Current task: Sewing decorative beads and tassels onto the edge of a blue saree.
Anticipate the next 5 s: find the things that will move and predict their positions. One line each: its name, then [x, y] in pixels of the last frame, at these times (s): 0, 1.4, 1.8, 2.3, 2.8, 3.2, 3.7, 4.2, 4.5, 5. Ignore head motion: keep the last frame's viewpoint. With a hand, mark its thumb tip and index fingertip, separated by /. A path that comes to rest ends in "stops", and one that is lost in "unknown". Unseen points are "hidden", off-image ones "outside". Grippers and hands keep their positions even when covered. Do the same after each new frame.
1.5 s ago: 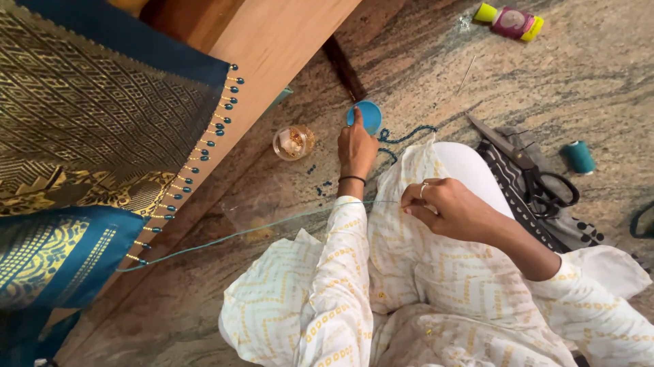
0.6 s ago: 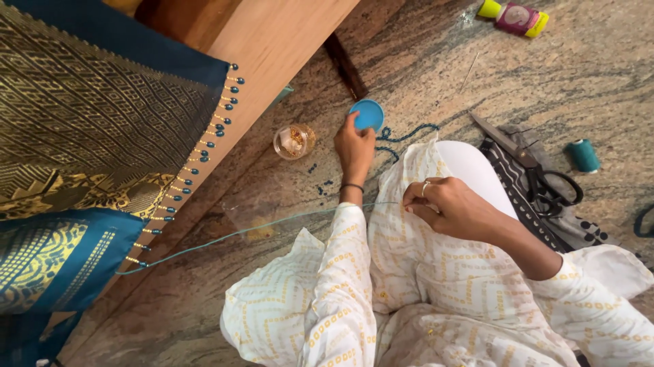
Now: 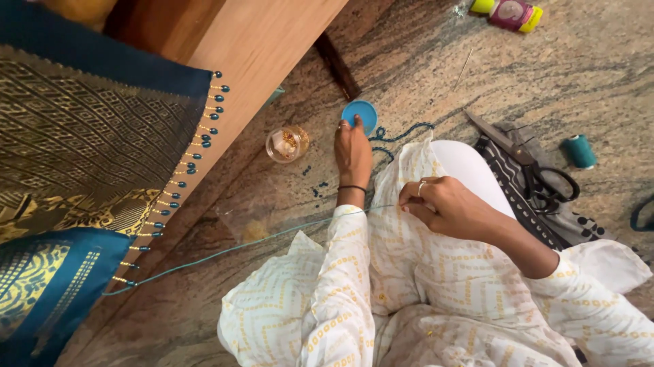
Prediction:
needle with teal thread: [390, 206] [394, 203] [394, 201] [401, 161] [302, 259] [278, 311] [275, 314] [271, 323] [264, 361] [266, 359]
dark teal oval bead: hidden hidden hidden hidden [295, 242] [277, 257] [275, 265] [278, 325] [274, 364] [272, 360]
left hand: [360, 129]/[355, 113] [353, 130]/[350, 122] [352, 122]/[350, 122] [350, 173]/[352, 171] [282, 244]/[283, 238] [264, 263]/[273, 251] [266, 274]/[268, 263] [266, 291]/[269, 282] [253, 336]/[257, 325] [258, 336]/[260, 325]
right hand: [408, 208]/[405, 202] [412, 205]/[411, 199] [411, 203]/[408, 198] [413, 162]/[407, 153] [319, 261]/[317, 253] [295, 319]/[288, 314] [293, 319]/[286, 316] [290, 326]/[287, 323] [286, 365]/[285, 363] [285, 363]/[285, 361]

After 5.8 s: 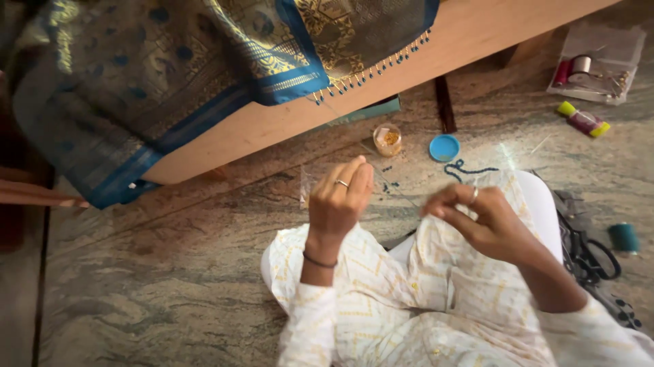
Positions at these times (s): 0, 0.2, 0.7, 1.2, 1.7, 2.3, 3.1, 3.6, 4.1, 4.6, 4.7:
dark teal oval bead: [349, 146] [341, 133] [311, 122] [313, 123] [321, 120] stops
left hand: [367, 171]/[363, 165] [336, 148]/[340, 136] [310, 132]/[299, 126] [314, 130]/[319, 128] [325, 133]/[323, 126] [320, 133]/[320, 126] stops
right hand: [442, 206]/[440, 206] [457, 253]/[453, 257] [449, 301]/[452, 303] [433, 294]/[432, 295] [346, 145]/[344, 139] [336, 139]/[336, 138] stops

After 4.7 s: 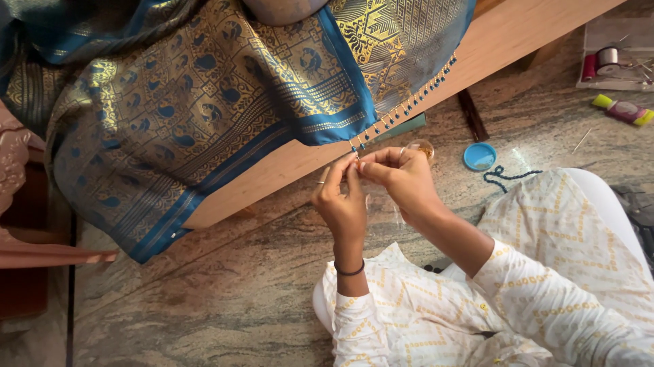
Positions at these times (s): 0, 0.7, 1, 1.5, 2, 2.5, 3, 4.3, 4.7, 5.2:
blue and gold saree: [231, 96] [231, 96] [231, 96] [231, 96] [231, 96] [231, 96] [231, 96] [220, 114] [220, 113] [222, 108]
needle with teal thread: [358, 157] [356, 152] [354, 150] [350, 155] [360, 140] [364, 133] hidden hidden hidden [348, 114]
left hand: [352, 163]/[352, 154] [352, 164]/[352, 153] [353, 163]/[352, 153] [351, 166]/[345, 152] [345, 159]/[348, 143] [347, 159]/[351, 138] [339, 154]/[348, 135] [336, 143]/[345, 148] [343, 148]/[349, 147] [354, 149]/[350, 140]
right hand: [364, 165]/[363, 162] [363, 161]/[361, 159] [360, 157]/[361, 155] [357, 164]/[367, 152] [365, 160]/[378, 138] [361, 154]/[372, 127] [385, 84]/[384, 82] [351, 147]/[348, 137] [362, 110]/[358, 114] [356, 115]/[356, 111]

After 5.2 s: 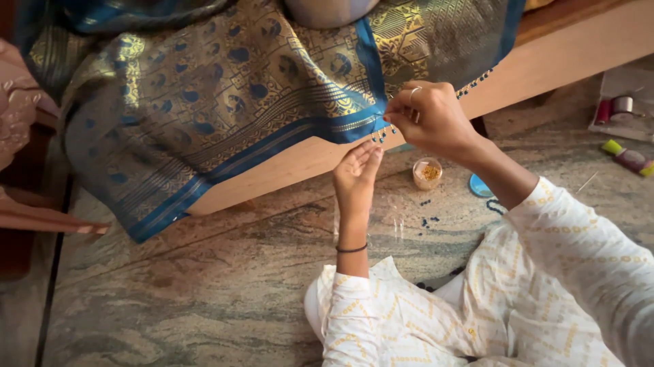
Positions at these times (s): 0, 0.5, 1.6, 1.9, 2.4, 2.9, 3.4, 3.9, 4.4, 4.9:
blue and gold saree: [261, 90] [261, 90] [267, 89] [268, 94] [270, 90] [278, 84] [280, 79] stops
needle with teal thread: [380, 114] [383, 115] [399, 96] [399, 108] [398, 129] [389, 145] stops
dark teal oval bead: [374, 141] [378, 142] hidden hidden [387, 149] stops
left hand: [376, 150]/[374, 141] [379, 146]/[378, 146] [381, 137]/[383, 141] [369, 135]/[370, 128] [358, 145]/[365, 139] [363, 144]/[370, 133] stops
right hand: [389, 116]/[389, 112] [391, 117]/[393, 113] [406, 99]/[409, 95] [438, 101]/[417, 92] [418, 131]/[416, 119] [408, 144]/[396, 140] [408, 143]/[395, 138] [407, 143]/[399, 138] [406, 143]/[398, 138] [410, 139]/[398, 136]

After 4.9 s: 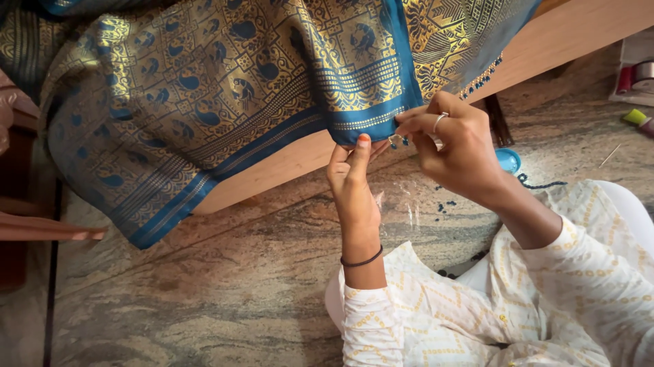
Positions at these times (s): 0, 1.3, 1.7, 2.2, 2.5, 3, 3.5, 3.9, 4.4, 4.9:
left hand: [363, 136]/[369, 125] [360, 141]/[370, 133] [362, 140]/[371, 131] [359, 140]/[368, 129] [356, 141]/[365, 131] [354, 144]/[363, 137] [354, 143]/[364, 136] [355, 142]/[366, 135] [355, 145]/[366, 141] [350, 145]/[359, 134]
right hand: [414, 130]/[400, 128] [406, 141]/[398, 135] [414, 141]/[405, 134] [410, 139]/[402, 133] [406, 139]/[400, 134] [404, 139]/[398, 135] [402, 142]/[395, 134] [399, 143]/[394, 136] [408, 138]/[402, 136] [406, 138]/[398, 133]

